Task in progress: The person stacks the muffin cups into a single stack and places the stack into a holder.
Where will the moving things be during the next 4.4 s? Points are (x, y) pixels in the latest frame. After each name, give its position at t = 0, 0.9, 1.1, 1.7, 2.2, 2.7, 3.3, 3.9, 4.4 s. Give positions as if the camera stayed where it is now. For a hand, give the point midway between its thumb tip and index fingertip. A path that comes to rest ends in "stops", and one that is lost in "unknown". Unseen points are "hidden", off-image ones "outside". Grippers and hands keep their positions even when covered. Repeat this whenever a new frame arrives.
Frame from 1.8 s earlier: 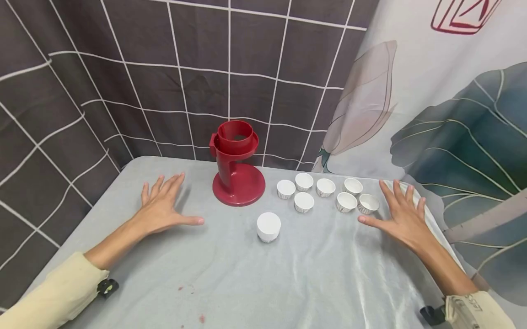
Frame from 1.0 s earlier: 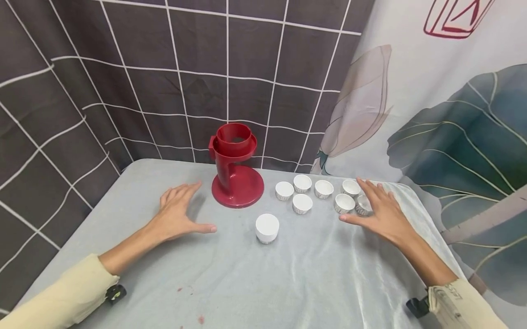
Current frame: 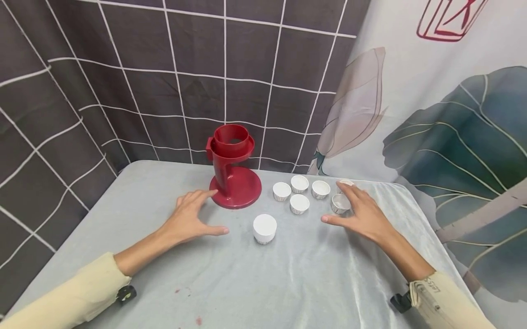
left hand: (224, 210) (240, 216) (243, 217) (252, 221) (258, 221) (267, 225) (272, 227) stops
right hand: (336, 200) (324, 201) (322, 201) (313, 203) (310, 204) (307, 205) (303, 204) stops

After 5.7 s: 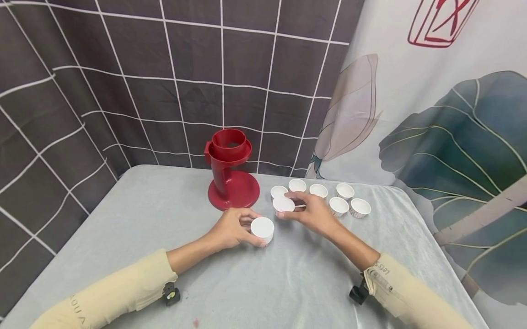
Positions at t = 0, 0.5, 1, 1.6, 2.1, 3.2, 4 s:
white paper muffin cup: (283, 207) (277, 210) (269, 216) (264, 223) (262, 226) stops
right hand: (286, 206) (279, 210) (270, 217) (266, 224) stops

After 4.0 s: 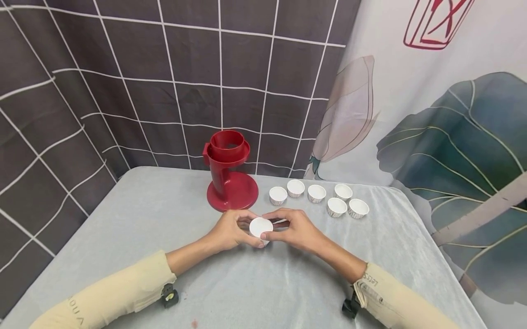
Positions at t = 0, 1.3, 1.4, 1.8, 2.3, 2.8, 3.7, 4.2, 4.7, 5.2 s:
white paper muffin cup: (278, 196) (278, 196) (278, 196) (278, 196) (278, 196) (277, 195) (272, 195) (269, 198) (270, 201) (274, 206)
right hand: (265, 228) (283, 206) (285, 205) (287, 202) (285, 201) (282, 197) (274, 194) (272, 197) (272, 201) (275, 205)

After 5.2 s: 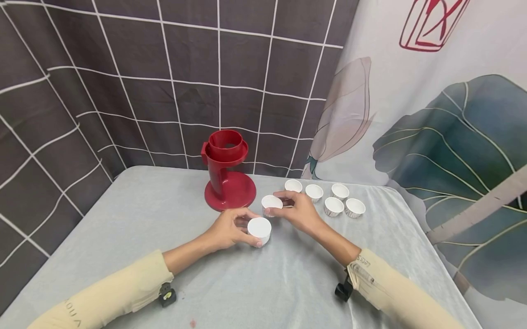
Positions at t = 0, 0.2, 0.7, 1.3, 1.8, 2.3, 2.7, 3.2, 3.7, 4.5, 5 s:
stack of white muffin cups: (259, 231) (260, 231) (260, 230) (267, 227) stops
white paper muffin cup: (259, 228) (260, 227) (260, 227) (267, 223) (271, 223) (270, 223) (270, 224) hidden hidden hidden hidden
white paper muffin cup: (272, 205) (271, 206) (273, 207) (279, 206) (284, 204) (282, 205) (277, 209) (273, 215) (271, 221) stops
left hand: (265, 232) (265, 232) (265, 231) (272, 227) stops
right hand: (273, 205) (273, 206) (274, 207) (281, 205) (286, 203) (284, 206) (278, 210) (275, 215) (273, 221) (271, 224) (271, 226)

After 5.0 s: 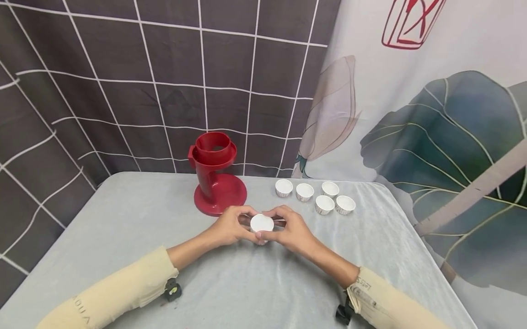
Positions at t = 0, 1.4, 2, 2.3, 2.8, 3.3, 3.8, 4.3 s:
right hand: (262, 228) (262, 229) (263, 229) (262, 229) (263, 230) (263, 226) (269, 217) (282, 209)

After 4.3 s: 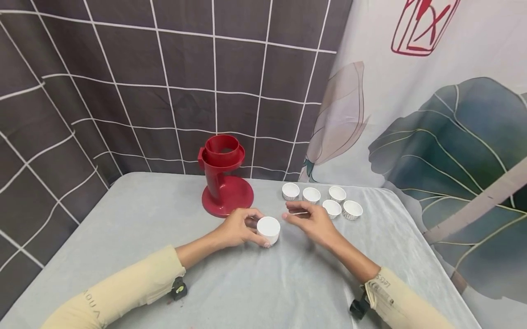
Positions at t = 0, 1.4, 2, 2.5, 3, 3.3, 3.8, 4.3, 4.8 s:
white paper muffin cup: (332, 208) (332, 208) (331, 209) (331, 210) (330, 210) (330, 207) (329, 202) (326, 201) (321, 202)
right hand: (289, 211) (327, 201) (335, 205) (335, 209) (334, 209) (333, 208) (332, 200) (329, 199) (325, 200)

